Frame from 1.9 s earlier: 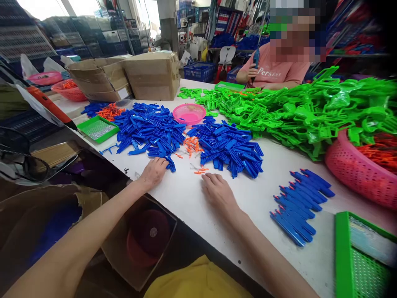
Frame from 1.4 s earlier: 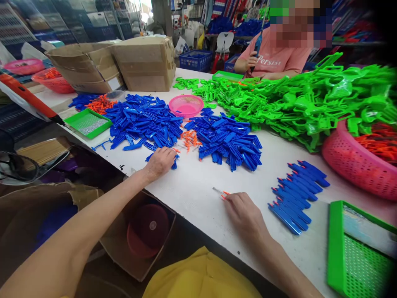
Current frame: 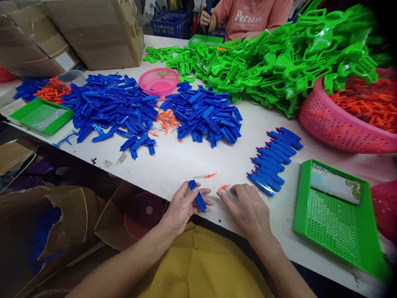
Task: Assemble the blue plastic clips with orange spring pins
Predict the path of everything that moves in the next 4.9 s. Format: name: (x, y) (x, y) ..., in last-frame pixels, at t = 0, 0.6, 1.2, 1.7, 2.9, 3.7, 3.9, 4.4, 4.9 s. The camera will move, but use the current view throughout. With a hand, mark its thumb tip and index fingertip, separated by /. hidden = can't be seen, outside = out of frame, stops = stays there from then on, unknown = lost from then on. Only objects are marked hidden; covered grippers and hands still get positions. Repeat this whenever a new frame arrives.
blue plastic clip half: (197, 196) (211, 202) (206, 197) (202, 194) (213, 203) (210, 194) stops
orange spring pin: (224, 188) (223, 190) (223, 188) (225, 187) (217, 194) (211, 192) stops
left hand: (201, 187)/(200, 187) (206, 202)/(208, 196) (206, 191)/(199, 188) (205, 187)/(202, 186) (224, 189)/(216, 192) (202, 178)/(215, 185) (206, 180)/(215, 185) (210, 184)/(216, 184) (209, 183)/(216, 182)
right hand: (221, 192)/(231, 195) (229, 195)/(227, 192) (229, 192)/(228, 193) (230, 192)/(228, 193) (225, 202)/(220, 198) (217, 199)/(215, 201) stops

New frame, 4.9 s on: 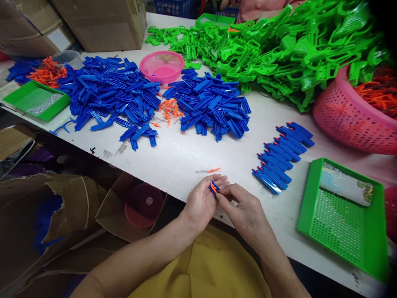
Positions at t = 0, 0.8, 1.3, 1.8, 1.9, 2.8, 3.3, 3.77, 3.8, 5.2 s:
blue plastic clip half: (214, 190) (210, 188) (205, 194) (198, 198) (198, 197) (206, 197) (210, 191) (211, 199) (211, 200) (208, 195)
orange spring pin: (214, 188) (212, 190) (201, 190) (193, 193) (193, 193) (200, 192) (208, 189) (205, 193) (205, 193) (202, 189)
blue plastic clip half: hidden hidden (216, 133) (221, 141) (230, 153) (234, 190) (219, 192) (218, 156) (213, 154) (174, 164)
left hand: (212, 178)/(219, 177) (219, 181)/(219, 176) (206, 180)/(208, 176) (197, 185)/(199, 182) (197, 186)/(199, 182) (205, 187)/(205, 181) (202, 173)/(214, 177) (212, 188)/(210, 183) (212, 188)/(211, 183) (199, 176)/(207, 176)
right hand: (221, 195)/(218, 197) (218, 194)/(215, 197) (213, 188)/(213, 193) (222, 157)/(220, 156) (232, 170)/(230, 166) (239, 194)/(237, 187) (220, 198)/(217, 188) (220, 159)/(219, 155) (215, 157)/(214, 154) (232, 175)/(232, 169)

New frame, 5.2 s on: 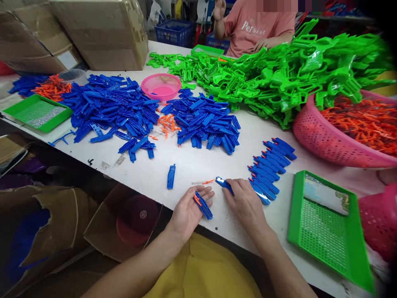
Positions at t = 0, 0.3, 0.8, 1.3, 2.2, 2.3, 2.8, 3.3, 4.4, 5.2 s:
blue plastic clip half: (203, 206) (203, 201) (205, 201) (207, 199) (223, 202) (238, 199) (253, 187) (257, 189) stops
orange spring pin: (198, 200) (200, 197) (199, 191) (199, 192) (212, 193) (228, 190) (244, 182) stops
orange spring pin: (204, 182) (204, 182) (204, 182) (204, 182) (204, 182) (204, 182) (204, 182) (204, 179) (200, 179) (198, 175)
blue plastic clip half: (171, 176) (171, 176) (171, 176) (171, 176) (171, 176) (171, 176) (170, 175) (175, 171) (185, 198) (187, 197)
blue plastic clip half: (225, 185) (212, 200) (208, 199) (208, 198) (223, 199) (238, 197) (253, 185) (257, 187) stops
left hand: (195, 187)/(202, 188) (193, 182)/(206, 184) (196, 182)/(207, 184) (212, 197)/(211, 183) (210, 205)/(206, 191) (196, 200)/(195, 188) (169, 183)/(167, 175) (174, 173)/(176, 174) (176, 183)/(184, 184) (191, 184)/(190, 182)
right hand: (226, 187)/(225, 181) (214, 202)/(212, 194) (210, 205)/(208, 198) (210, 206)/(209, 200) (226, 208)/(226, 199) (237, 206)/(239, 195) (256, 191)/(256, 184) (205, 190)/(198, 185) (208, 182)/(206, 181) (207, 179)/(205, 179)

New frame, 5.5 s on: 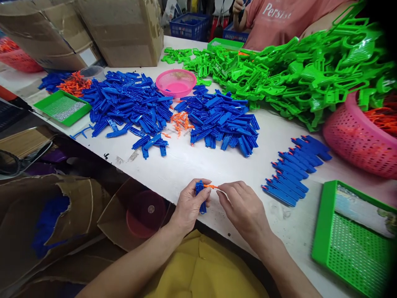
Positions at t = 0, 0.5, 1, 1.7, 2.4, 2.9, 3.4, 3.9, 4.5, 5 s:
orange spring pin: (212, 187) (212, 192) (212, 193) (212, 193) (210, 190) (212, 191) (213, 191) (208, 194) (220, 191) (237, 192)
blue plastic clip half: (201, 197) (200, 198) (201, 199) (201, 199) (200, 199) (201, 200) (202, 200) (205, 194) (209, 195) (212, 190)
left hand: (212, 188)/(209, 184) (212, 188)/(210, 192) (214, 190)/(209, 196) (213, 188)/(209, 194) (212, 186)/(209, 192) (212, 187)/(210, 193) (213, 186)/(210, 191) (199, 178)/(208, 183) (212, 192)/(212, 179) (217, 178)/(213, 175)
right hand: (220, 193)/(218, 192) (221, 197)/(218, 196) (223, 197)/(222, 199) (224, 200)/(214, 202) (220, 197)/(215, 194) (219, 198)/(216, 197) (218, 196)/(217, 197) (212, 200)/(211, 201) (224, 197)/(223, 199) (238, 199)/(239, 202)

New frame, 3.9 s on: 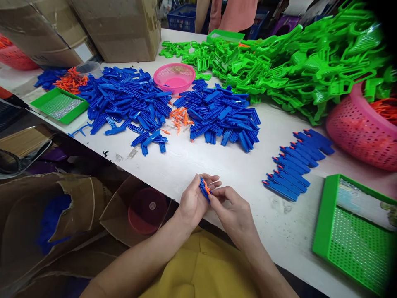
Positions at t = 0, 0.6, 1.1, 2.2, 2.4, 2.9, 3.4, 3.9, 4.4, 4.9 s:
orange spring pin: (208, 190) (220, 186) (237, 187) (228, 193) (225, 192) (224, 193) (222, 191) (205, 187) stops
blue plastic clip half: (205, 190) (209, 191) (212, 186) (206, 167) stops
blue plastic clip half: hidden hidden hidden (168, 151) (163, 153) (161, 149) (164, 162) (202, 187) (203, 186) (205, 185)
pair of blue clip halves: (155, 139) (155, 139) (155, 139) (174, 153) (173, 153) stops
left hand: (199, 174)/(208, 178) (212, 188)/(212, 175) (217, 174)/(213, 171) (165, 156)/(173, 149) (165, 159)/(167, 145) (162, 154)/(165, 143) (167, 160)/(167, 155) (193, 173)/(207, 176) (198, 175)/(211, 178) (208, 182)/(213, 180)
right hand: (212, 195)/(211, 197) (224, 192)/(223, 194) (238, 194)/(239, 197) (230, 200)/(232, 203) (228, 200)/(230, 203) (227, 200)/(229, 203) (224, 198)/(226, 201) (210, 194)/(210, 194) stops

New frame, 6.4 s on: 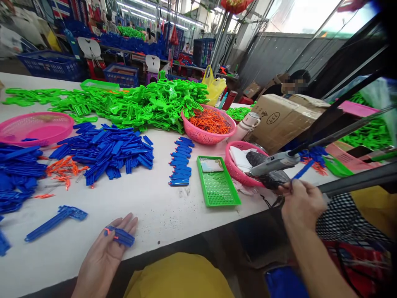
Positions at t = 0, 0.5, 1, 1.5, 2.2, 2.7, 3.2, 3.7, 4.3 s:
orange spring pin: (112, 235) (112, 236) (115, 238) (116, 230) (109, 231) (100, 247) (113, 231) (111, 228) (114, 228)
blue plastic clip half: (120, 236) (120, 237) (124, 238) (124, 231) (119, 230) (110, 244) (115, 233) (122, 231) (125, 231)
blue plastic clip half: hidden hidden hidden (136, 169) (141, 176) (135, 214) (115, 229) (110, 232) (111, 233)
left hand: (120, 228)/(121, 221) (120, 231)/(120, 221) (119, 230)/(121, 223) (120, 225)/(125, 216) (114, 224)/(116, 218) (100, 236)/(104, 230) (99, 226)/(117, 217) (106, 223)/(119, 216) (124, 222)/(122, 216)

